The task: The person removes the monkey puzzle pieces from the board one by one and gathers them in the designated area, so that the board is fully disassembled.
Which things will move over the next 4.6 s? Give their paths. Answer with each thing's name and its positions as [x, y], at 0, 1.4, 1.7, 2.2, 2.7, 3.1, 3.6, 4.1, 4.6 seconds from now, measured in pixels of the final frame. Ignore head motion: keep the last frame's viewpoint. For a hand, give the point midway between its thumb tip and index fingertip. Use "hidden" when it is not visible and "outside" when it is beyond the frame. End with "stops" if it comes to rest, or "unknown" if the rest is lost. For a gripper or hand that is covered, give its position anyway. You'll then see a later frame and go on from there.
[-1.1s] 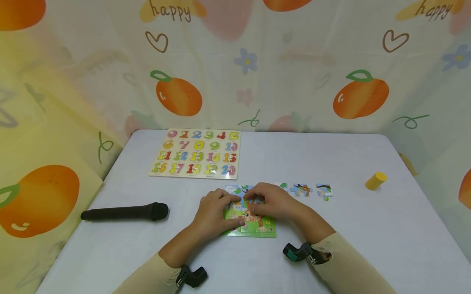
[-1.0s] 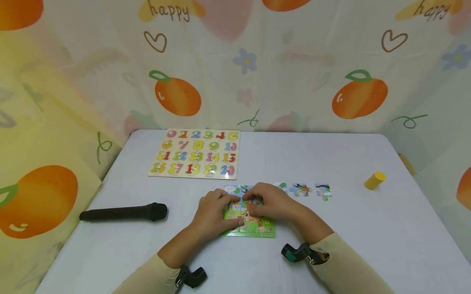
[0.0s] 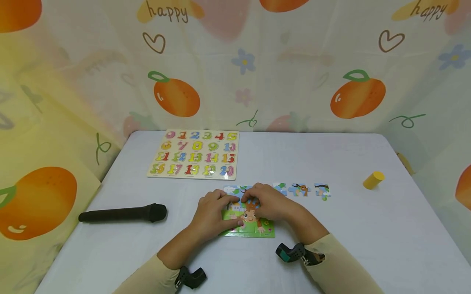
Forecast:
jigsaw piece with monkey's eye and body: [249, 212] [249, 213] [249, 213] [253, 212] [266, 210] [281, 209] [305, 214] stops
right hand: [246, 207] [240, 202] [240, 201] [245, 198] [257, 197] [274, 197] [297, 202] stops

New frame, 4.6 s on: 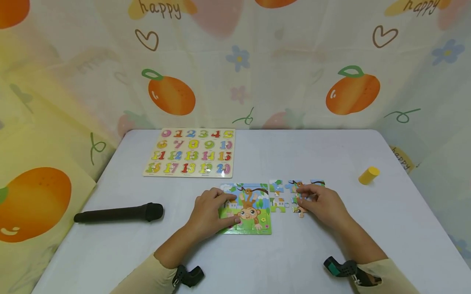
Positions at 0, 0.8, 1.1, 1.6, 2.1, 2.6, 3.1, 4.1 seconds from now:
left hand: [234, 208] [240, 210] [247, 211] stops
right hand: [293, 195] [296, 195] [292, 190] [269, 196] [254, 201] [252, 206] [254, 206] [253, 200]

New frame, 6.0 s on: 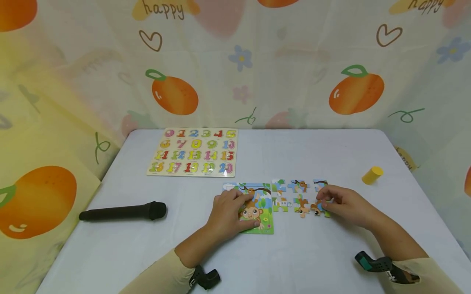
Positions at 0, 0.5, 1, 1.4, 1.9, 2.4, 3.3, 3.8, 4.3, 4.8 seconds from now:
left hand: [252, 209] [252, 208] [252, 209] [252, 209] [250, 210] [228, 212] [220, 213] stops
right hand: [314, 201] [319, 201] [319, 200] [318, 198] [306, 195] [283, 198] [235, 206] [229, 214] stops

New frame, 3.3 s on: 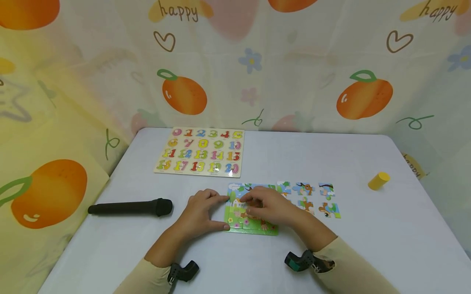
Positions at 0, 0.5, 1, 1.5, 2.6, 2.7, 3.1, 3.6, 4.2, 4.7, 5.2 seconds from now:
green corner jigsaw piece with flowers: [235, 222] [235, 222] [235, 222] [236, 220] [234, 219] [234, 219] [234, 217] [249, 209] [274, 213] [287, 226] [288, 230]
right hand: [240, 206] [234, 214] [238, 215] [237, 214] [233, 212] [232, 211] [232, 207] [246, 199] [272, 205] [285, 216] [286, 221]

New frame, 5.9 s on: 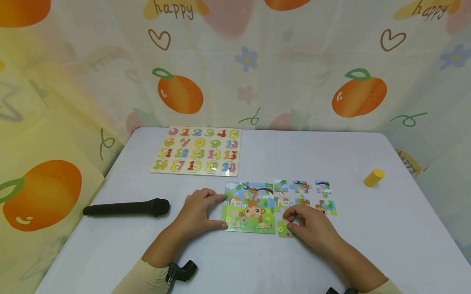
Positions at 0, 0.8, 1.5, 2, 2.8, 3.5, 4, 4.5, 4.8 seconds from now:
left hand: [223, 211] [231, 213] [237, 214] stops
right hand: [280, 221] [272, 215] [248, 208] [242, 217] [246, 216] stops

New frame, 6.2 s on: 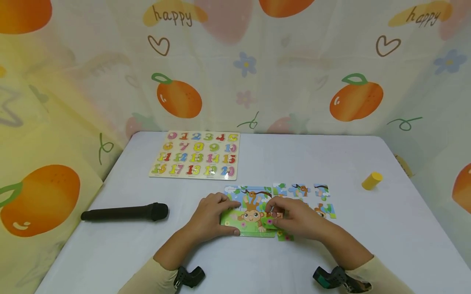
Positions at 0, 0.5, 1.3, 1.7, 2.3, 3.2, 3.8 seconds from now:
green jigsaw piece with monkey's chin: [271, 222] [288, 224] [307, 233] [308, 236] stops
left hand: [236, 218] [236, 218] [236, 218] [236, 217] [236, 218] [243, 219] [250, 220]
right hand: [265, 217] [280, 219] [301, 228] [302, 232] [302, 233] [293, 224] [272, 216]

